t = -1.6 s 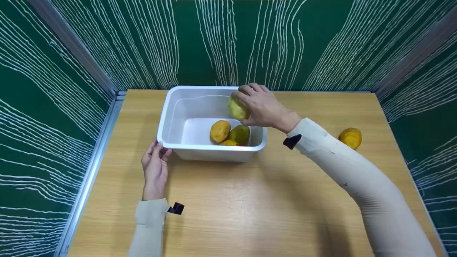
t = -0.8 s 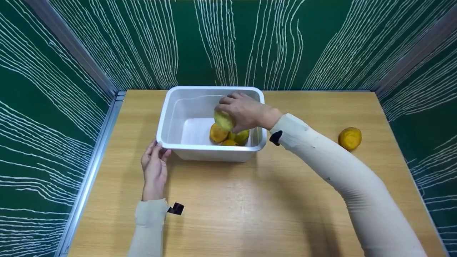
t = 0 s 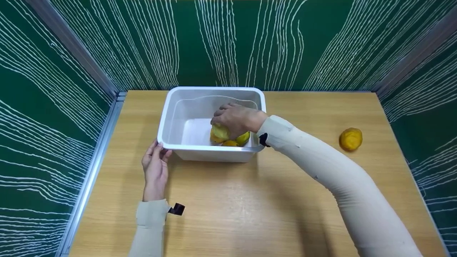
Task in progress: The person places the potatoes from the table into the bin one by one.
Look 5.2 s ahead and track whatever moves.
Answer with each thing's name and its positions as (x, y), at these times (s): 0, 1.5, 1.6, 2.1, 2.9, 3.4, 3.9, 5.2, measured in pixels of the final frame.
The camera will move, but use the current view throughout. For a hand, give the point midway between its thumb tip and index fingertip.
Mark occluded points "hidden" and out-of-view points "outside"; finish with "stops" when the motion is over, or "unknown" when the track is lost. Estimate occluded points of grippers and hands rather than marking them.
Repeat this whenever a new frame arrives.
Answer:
pale yellow-green potato: (221, 132) (214, 141) (214, 141) (212, 142) (199, 143) stops
right hand: (229, 131) (225, 140) (225, 140) (223, 140) (231, 138) (244, 121) (265, 106) (319, 115)

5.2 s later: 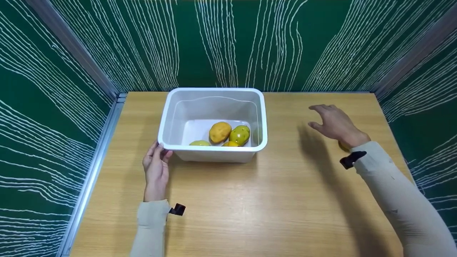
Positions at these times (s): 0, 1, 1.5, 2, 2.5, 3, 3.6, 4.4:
orange-yellow potato: (346, 143) (346, 143) (346, 143) (349, 138) (348, 137) (346, 136) (339, 128) (328, 114)
right hand: (318, 115) (346, 129) (352, 134) (356, 138) (355, 136) (353, 135) (345, 128) (335, 116)

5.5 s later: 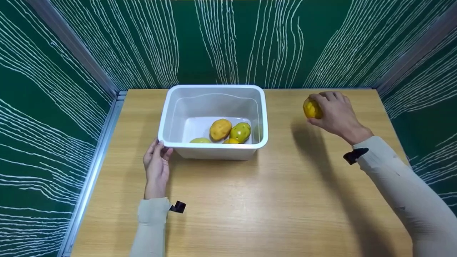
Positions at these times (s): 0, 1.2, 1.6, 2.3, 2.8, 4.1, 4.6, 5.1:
orange-yellow potato: (313, 109) (284, 99) (274, 98) (258, 102) (247, 106) (226, 116) (222, 118) (215, 121)
right hand: (319, 109) (289, 99) (278, 99) (261, 104) (250, 108) (230, 118) (227, 122) (221, 124)

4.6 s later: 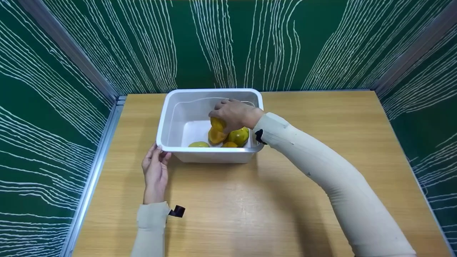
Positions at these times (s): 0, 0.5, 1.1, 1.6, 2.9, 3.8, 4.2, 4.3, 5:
orange-yellow potato: (218, 123) (211, 125) (207, 130) (207, 133) (189, 128) stops
right hand: (224, 126) (219, 128) (215, 133) (214, 136) (221, 130) (247, 117) (270, 107) (275, 107) (312, 118)

